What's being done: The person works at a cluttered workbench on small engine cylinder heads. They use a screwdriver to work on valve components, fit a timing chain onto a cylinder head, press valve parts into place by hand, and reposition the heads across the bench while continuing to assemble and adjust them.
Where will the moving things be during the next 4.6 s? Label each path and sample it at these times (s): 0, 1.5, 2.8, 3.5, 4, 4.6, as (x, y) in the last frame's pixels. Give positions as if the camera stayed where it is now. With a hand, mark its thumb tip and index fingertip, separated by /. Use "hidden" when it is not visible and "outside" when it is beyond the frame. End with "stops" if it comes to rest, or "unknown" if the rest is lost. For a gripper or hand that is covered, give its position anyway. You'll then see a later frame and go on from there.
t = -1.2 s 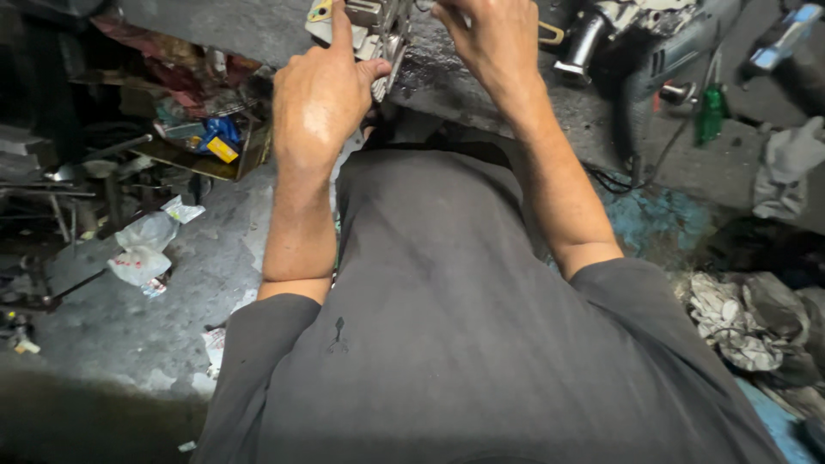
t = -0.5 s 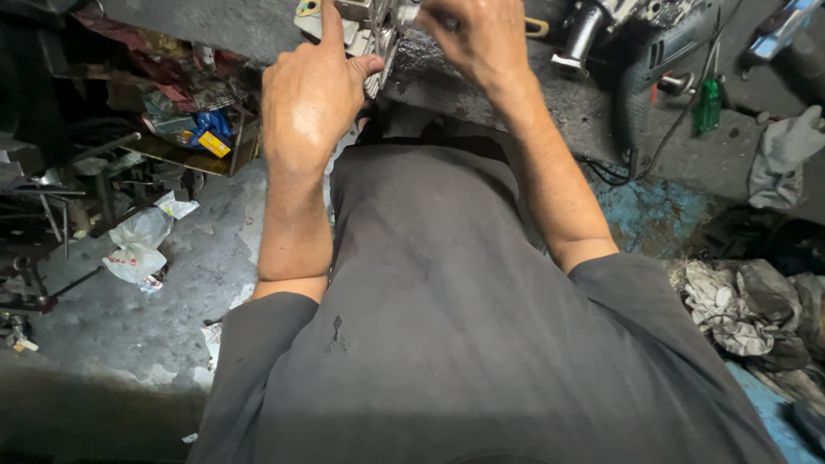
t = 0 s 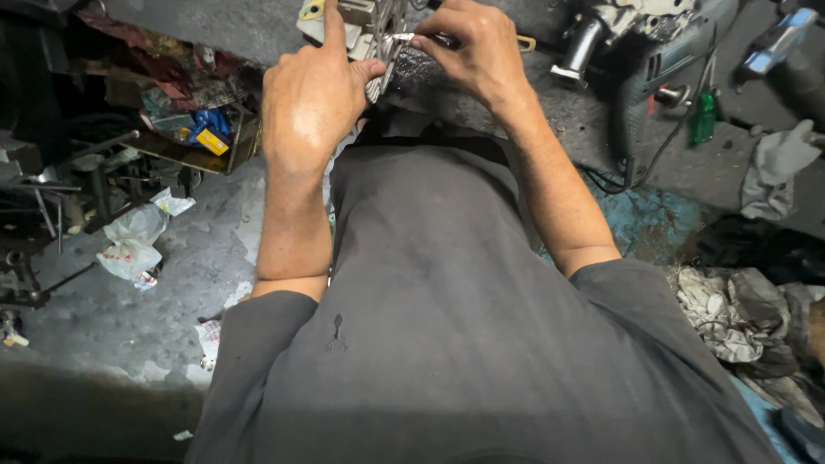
finned metal cylinder head: (358, 32) (360, 13) (358, 33) (358, 36) (361, 41) (361, 61)
hand tool with tan wooden handle: (464, 40) (464, 35) (442, 35) (467, 43) (471, 79) (459, 106)
left hand: (380, 63)/outside (381, 33)/outside (387, 44)/(339, 23) (384, 59)/(333, 19) (379, 105)/(325, 33) (392, 115)/(334, 51)
right hand: (421, 38)/(426, 26) (409, 26)/(425, 20) (407, 33)/(418, 26) (407, 43)/(416, 30) (406, 94)/(413, 81) (408, 90)/(419, 84)

